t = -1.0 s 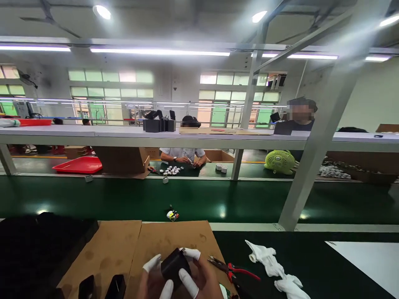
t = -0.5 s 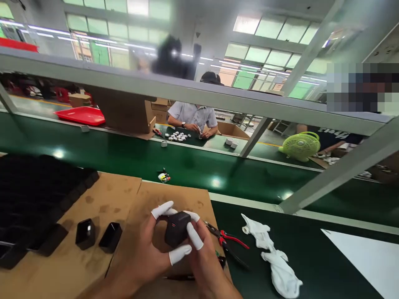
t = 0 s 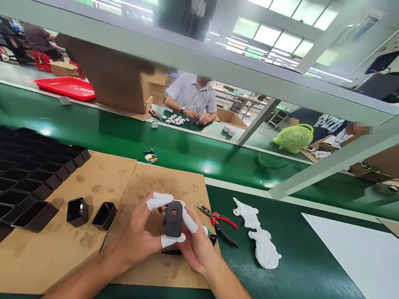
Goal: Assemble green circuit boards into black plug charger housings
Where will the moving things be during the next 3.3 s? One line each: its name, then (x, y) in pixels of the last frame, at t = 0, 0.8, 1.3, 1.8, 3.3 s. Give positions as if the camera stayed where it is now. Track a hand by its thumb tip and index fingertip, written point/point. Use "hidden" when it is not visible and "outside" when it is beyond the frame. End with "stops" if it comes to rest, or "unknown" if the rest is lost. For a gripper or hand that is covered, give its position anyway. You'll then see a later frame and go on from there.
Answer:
assembled black charger: (174, 219) (163, 151) (138, 148) stops
green circuit board with black plug cap: (150, 157) (150, 157) (150, 157) (144, 134) (205, 247)
black charger housing: (104, 216) (104, 216) (104, 216) (104, 216) (161, 223)
right hand: (180, 208)/(167, 205) (175, 144)/(179, 144) (140, 147)/(145, 143) (118, 135)/(124, 134) (189, 225)/(186, 203)

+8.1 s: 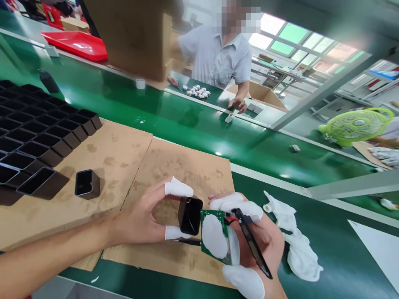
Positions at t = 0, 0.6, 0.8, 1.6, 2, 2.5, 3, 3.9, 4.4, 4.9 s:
green circuit board with black plug cap: (219, 236) (203, 229) (201, 226) (197, 224) (197, 223) (196, 222) (206, 221) (202, 229) (199, 228) (196, 226)
black charger housing: (190, 215) (184, 218) (184, 218) (183, 216) (182, 215) (182, 215) (184, 215) (182, 220) stops
left hand: (192, 236)/(195, 198) (189, 234)/(196, 203) (189, 233)/(196, 202) (193, 237)/(195, 202) (192, 235)/(195, 203) (193, 237)/(195, 202) (194, 239)/(195, 202) (194, 244)/(194, 208) (193, 241)/(193, 205) (193, 239)/(192, 204)
right hand: (206, 275)/(223, 211) (189, 264)/(209, 209) (187, 261)/(206, 206) (185, 252)/(205, 208) (183, 248)/(201, 208) (187, 241)/(201, 209) (200, 242)/(216, 204) (193, 257)/(208, 210) (185, 256)/(202, 210) (189, 247)/(198, 205)

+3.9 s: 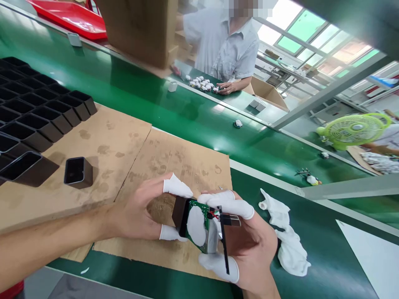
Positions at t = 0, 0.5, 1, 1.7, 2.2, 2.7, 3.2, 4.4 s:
green circuit board with black plug cap: (203, 227) (199, 225) (196, 223) (194, 220) (194, 218) (196, 219) (212, 230) (195, 223)
left hand: (192, 241)/(194, 203) (191, 237)/(193, 201) (191, 235)/(192, 199) (191, 234)/(192, 202) (190, 233)/(191, 200) (190, 233)/(193, 200) (191, 237)/(194, 202) (189, 238)/(192, 202)
right hand: (191, 255)/(211, 207) (183, 254)/(204, 207) (187, 244)/(200, 202) (185, 236)/(197, 202) (180, 237)/(196, 204) (185, 240)/(203, 202) (204, 252)/(222, 209) (186, 239)/(199, 205)

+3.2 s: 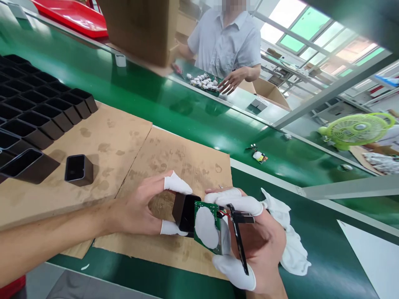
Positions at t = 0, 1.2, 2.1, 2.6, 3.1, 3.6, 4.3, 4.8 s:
green circuit board with black plug cap: (212, 228) (195, 221) (193, 217) (192, 215) (213, 221) (199, 218) (194, 216) (193, 215)
black charger housing: (186, 212) (179, 212) (178, 210) (179, 210) (184, 210) (179, 210) stops
right hand: (203, 249)/(222, 207) (186, 237)/(199, 202) (188, 230)/(196, 201) (185, 229)/(194, 201) (204, 242)/(221, 199) (189, 240)/(207, 200) (186, 231)/(196, 200) (188, 229)/(197, 200)

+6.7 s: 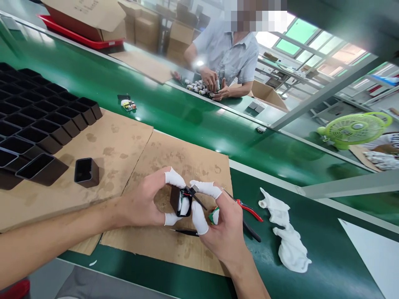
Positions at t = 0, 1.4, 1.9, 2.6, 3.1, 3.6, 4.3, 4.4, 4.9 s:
green circuit board with black plug cap: (187, 202) (189, 192) (190, 213) (190, 198) (194, 213) (195, 210) (215, 215) (213, 215) (201, 215)
black charger housing: (178, 201) (175, 194) (171, 211) (178, 197) (183, 209) (179, 210) (188, 207) (186, 207) (182, 205)
left hand: (182, 210)/(185, 189) (179, 199)/(191, 182) (174, 223)/(191, 202) (184, 223)/(198, 183) (186, 229)/(194, 185) (185, 229)/(194, 197) (187, 226)/(194, 188) (187, 226)/(193, 190) (187, 222)/(192, 192)
right hand: (194, 200)/(189, 187) (199, 194)/(196, 185) (200, 200)/(195, 195) (214, 195)/(202, 186) (184, 209)/(191, 194) (187, 233)/(195, 189) (215, 245)/(215, 196) (207, 247)/(217, 196) (187, 244)/(208, 198)

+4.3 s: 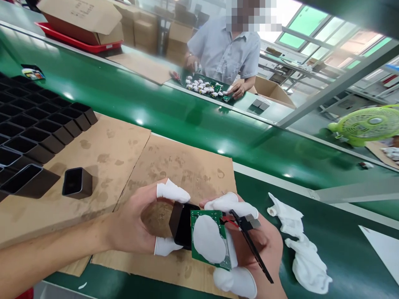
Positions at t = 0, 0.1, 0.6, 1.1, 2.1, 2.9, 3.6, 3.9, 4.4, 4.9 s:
green circuit board with black plug cap: (214, 238) (212, 237) (199, 235) (197, 234) (214, 219) (236, 239) (214, 251) (207, 247) (203, 242) (200, 240)
black charger housing: (183, 224) (182, 225) (177, 222) (177, 222) (168, 193) (151, 211) hidden hidden hidden hidden
black charger housing: (77, 183) (77, 183) (77, 183) (77, 183) (77, 183) (166, 225) (186, 228) (183, 229) (181, 227) (179, 225)
left hand: (184, 246)/(191, 202) (183, 247)/(190, 204) (183, 242)/(188, 207) (182, 240)/(189, 207) (165, 214)/(169, 183) (168, 239)/(175, 205) (186, 234)/(199, 209) (183, 234)/(200, 210) (179, 232)/(201, 208) (179, 232)/(201, 205)
right hand: (215, 282)/(215, 212) (205, 281)/(218, 211) (183, 271)/(207, 215) (180, 268)/(203, 213) (201, 229)/(221, 197) (214, 257)/(245, 215) (188, 284)/(219, 222) (186, 271)/(211, 222) (184, 265)/(207, 216) (184, 257)/(204, 218)

